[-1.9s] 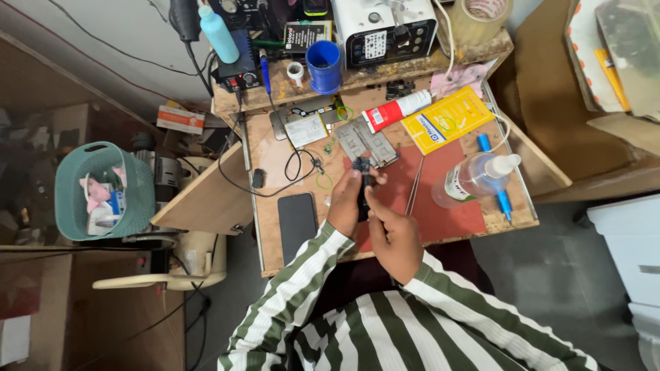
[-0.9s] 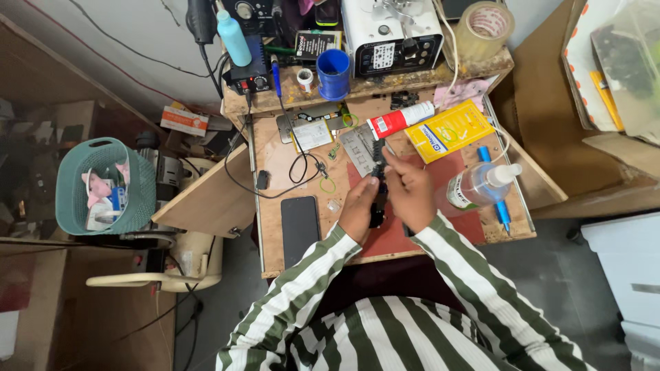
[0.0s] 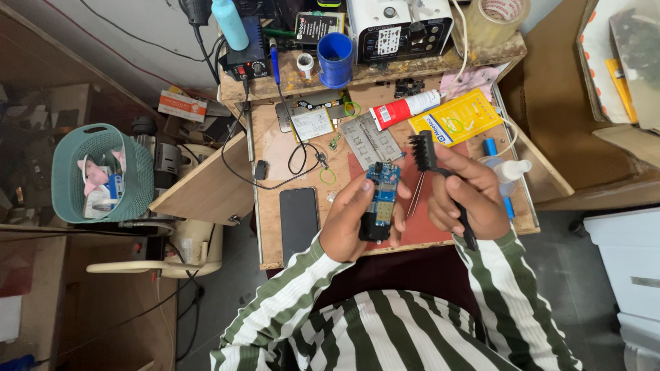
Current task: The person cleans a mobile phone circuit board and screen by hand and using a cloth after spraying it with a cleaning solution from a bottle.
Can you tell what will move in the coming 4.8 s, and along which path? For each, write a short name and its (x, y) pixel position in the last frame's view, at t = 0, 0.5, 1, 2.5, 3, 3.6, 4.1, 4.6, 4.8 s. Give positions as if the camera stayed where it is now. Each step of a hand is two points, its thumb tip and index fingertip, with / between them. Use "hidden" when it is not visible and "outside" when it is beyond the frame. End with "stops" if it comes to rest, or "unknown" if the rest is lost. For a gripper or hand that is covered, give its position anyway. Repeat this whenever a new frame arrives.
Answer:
blue phone circuit board with screen: (381, 202) (384, 216) (387, 221) (399, 215) (389, 213) (382, 212) (367, 182) (357, 186) (362, 185)
black cleaning brush: (445, 183) (454, 177) (497, 161) (473, 172) (464, 174) (464, 170) (437, 189) (658, 200) (645, 199)
clear plastic spray bottle: (493, 177) (493, 177) (493, 177) (493, 177) (493, 177) (493, 177) (522, 187) (556, 238) hidden
left hand: (365, 179)/(399, 164) (366, 194)/(408, 177) (376, 203)/(413, 191) (399, 198)/(416, 208) (386, 194)/(407, 198) (383, 190)/(394, 203) (354, 167)/(372, 149) (344, 172)/(358, 153) (350, 170)/(364, 151)
right hand: (456, 182)/(436, 148) (475, 181)/(441, 163) (424, 208)/(443, 170) (408, 230)/(411, 210) (402, 219)/(414, 208) (389, 214)/(406, 204) (418, 178)/(428, 190) (659, 195)/(637, 206) (635, 204)/(617, 213)

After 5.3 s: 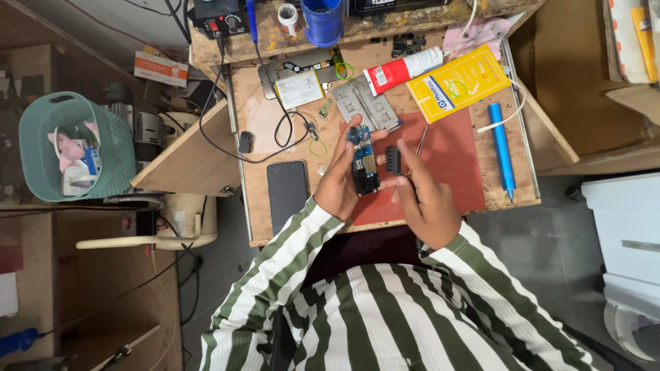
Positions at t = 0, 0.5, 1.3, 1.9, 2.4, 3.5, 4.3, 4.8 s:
blue phone circuit board with screen: (362, 160) (361, 157) (358, 158) (351, 154) (354, 155) (364, 157) (355, 150) (352, 145)
black cleaning brush: (404, 183) (382, 188) (372, 184) (406, 184) (435, 163) (424, 159) (398, 199) (380, 199)
left hand: (347, 142)/(359, 116) (355, 146)/(361, 118) (349, 145)/(356, 122) (334, 135)/(342, 104) (361, 162)/(367, 132) (347, 140)/(376, 131) (324, 135)/(345, 104) (358, 153)/(355, 116)
right hand: (401, 179)/(405, 140) (379, 178)/(384, 141) (376, 184)/(374, 146) (403, 182)/(406, 143) (420, 160)/(420, 144) (391, 177)/(391, 169) (392, 182)/(395, 149) (375, 171)/(369, 159)

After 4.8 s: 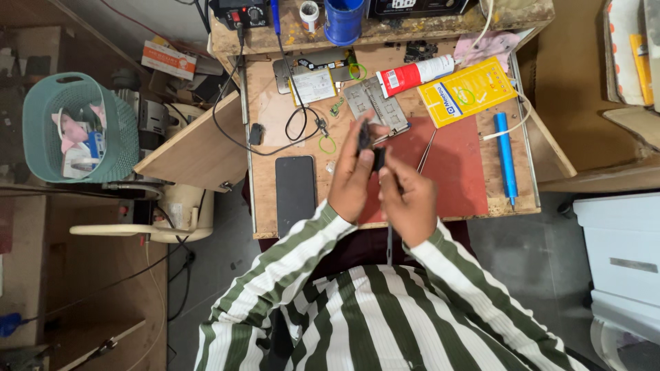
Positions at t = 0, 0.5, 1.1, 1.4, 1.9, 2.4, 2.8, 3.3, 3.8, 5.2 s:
black cleaning brush: (386, 198) (382, 200) (441, 177) (434, 185) (431, 185) (416, 186) (408, 190) (420, 186) (420, 198) (394, 207)
left hand: (370, 150)/(369, 114) (364, 145)/(368, 115) (363, 145)/(347, 106) (373, 159)/(347, 103) (380, 162)/(348, 103) (381, 166)/(355, 105) (380, 169)/(360, 109) (376, 166)/(369, 109) (375, 161)/(368, 106) (370, 151)/(379, 144)
right hand: (383, 170)/(377, 158) (378, 177)/(370, 171) (449, 142)/(447, 116) (435, 159)/(435, 129) (430, 180)/(436, 147) (408, 182)/(411, 152) (408, 187)/(403, 161) (412, 180)/(413, 154) (420, 188)/(426, 163) (382, 188)/(375, 183)

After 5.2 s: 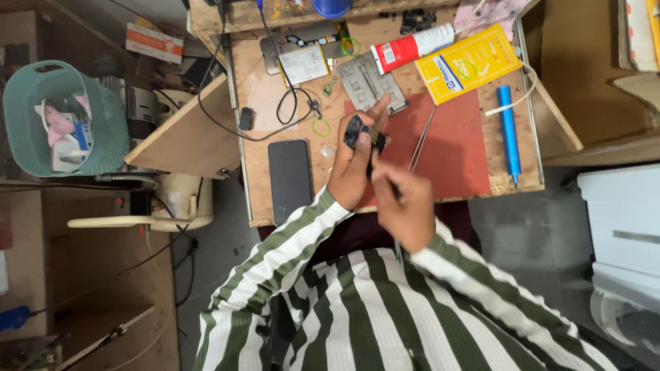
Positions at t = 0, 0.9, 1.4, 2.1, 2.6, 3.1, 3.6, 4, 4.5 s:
blue phone circuit board with screen: (360, 134) (360, 138) (367, 131) (370, 150) (368, 149) (372, 150) stops
black cleaning brush: (391, 191) (386, 173) (433, 164) (384, 171) (390, 159) (373, 161) (369, 163) (381, 163) (372, 168)
left hand: (363, 132)/(372, 124) (366, 137)/(371, 127) (356, 155)/(364, 113) (360, 164)/(366, 134) (364, 161)/(361, 136) (365, 158)/(363, 147) (362, 151)/(360, 145) (363, 154)/(362, 148) (364, 160)/(361, 151)
right hand: (377, 171)/(370, 166) (381, 157)/(373, 150) (439, 142)/(438, 117) (385, 169)/(379, 150) (384, 154)/(381, 153) (379, 157)/(375, 154) (374, 161)/(375, 164) (378, 165)/(379, 166) (380, 169)/(378, 169)

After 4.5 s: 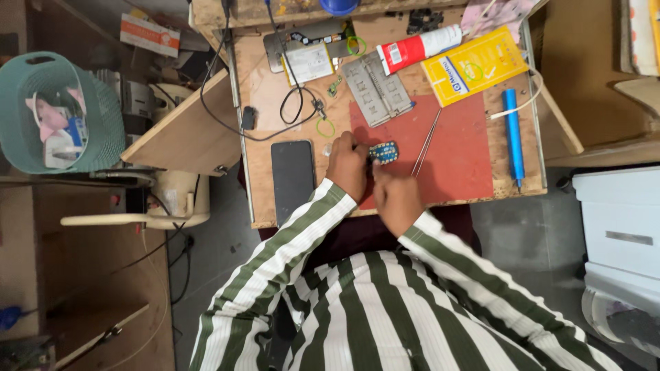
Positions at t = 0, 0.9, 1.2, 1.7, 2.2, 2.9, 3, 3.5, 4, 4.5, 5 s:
black cleaning brush: (375, 170) (394, 167) (409, 163) (407, 171) (397, 159) (384, 151) (377, 160) (373, 167) (379, 160) (373, 170) (357, 164)
left hand: (367, 162)/(365, 153) (366, 165)/(365, 152) (364, 164)/(364, 153) (363, 169)/(365, 148) (362, 163)/(368, 148) (363, 163)/(367, 149) (367, 159)/(370, 146) (367, 162)/(368, 151) (359, 172)/(367, 143) (348, 171)/(347, 153) (352, 172)/(348, 154)
right hand: (383, 172)/(381, 171) (393, 159)/(388, 150) (404, 157)/(399, 142) (400, 162)/(396, 150) (395, 156)/(390, 145) (381, 148)/(384, 156) (379, 157)/(381, 158) (378, 166)/(374, 161) (379, 157)/(376, 145) (373, 168)/(367, 153) (363, 166)/(355, 154)

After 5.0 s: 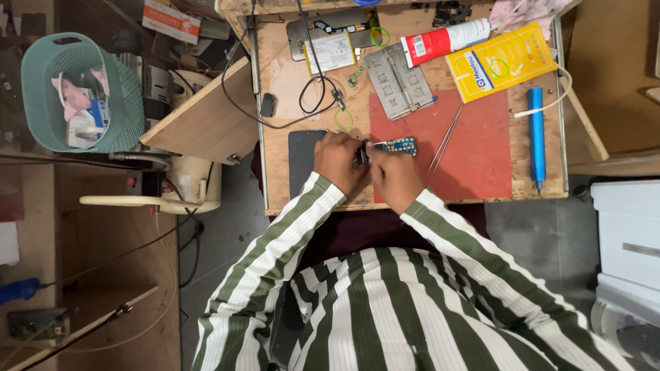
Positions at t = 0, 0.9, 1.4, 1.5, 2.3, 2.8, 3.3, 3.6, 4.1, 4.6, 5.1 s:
black cleaning brush: (370, 158) (398, 167) (385, 143) (389, 151) (397, 143) (412, 155) (435, 176) (449, 166) (416, 163) (395, 159) (384, 148)
left hand: (364, 166)/(362, 146) (363, 167)/(363, 149) (360, 161)/(358, 145) (362, 159)/(358, 142) (361, 162)/(359, 142) (363, 162)/(360, 143) (363, 168)/(363, 146) (368, 164)/(374, 144) (369, 159)/(373, 135) (367, 162)/(368, 145) (369, 164)/(367, 149)
right hand: (375, 159)/(369, 147) (397, 169)/(392, 156) (384, 141)/(382, 142) (387, 147)/(384, 142) (394, 138)/(392, 141) (406, 149)/(404, 145) (431, 178)/(426, 162) (442, 163)/(440, 147) (404, 158)/(405, 139) (390, 156)/(386, 148) (382, 148)/(380, 144)

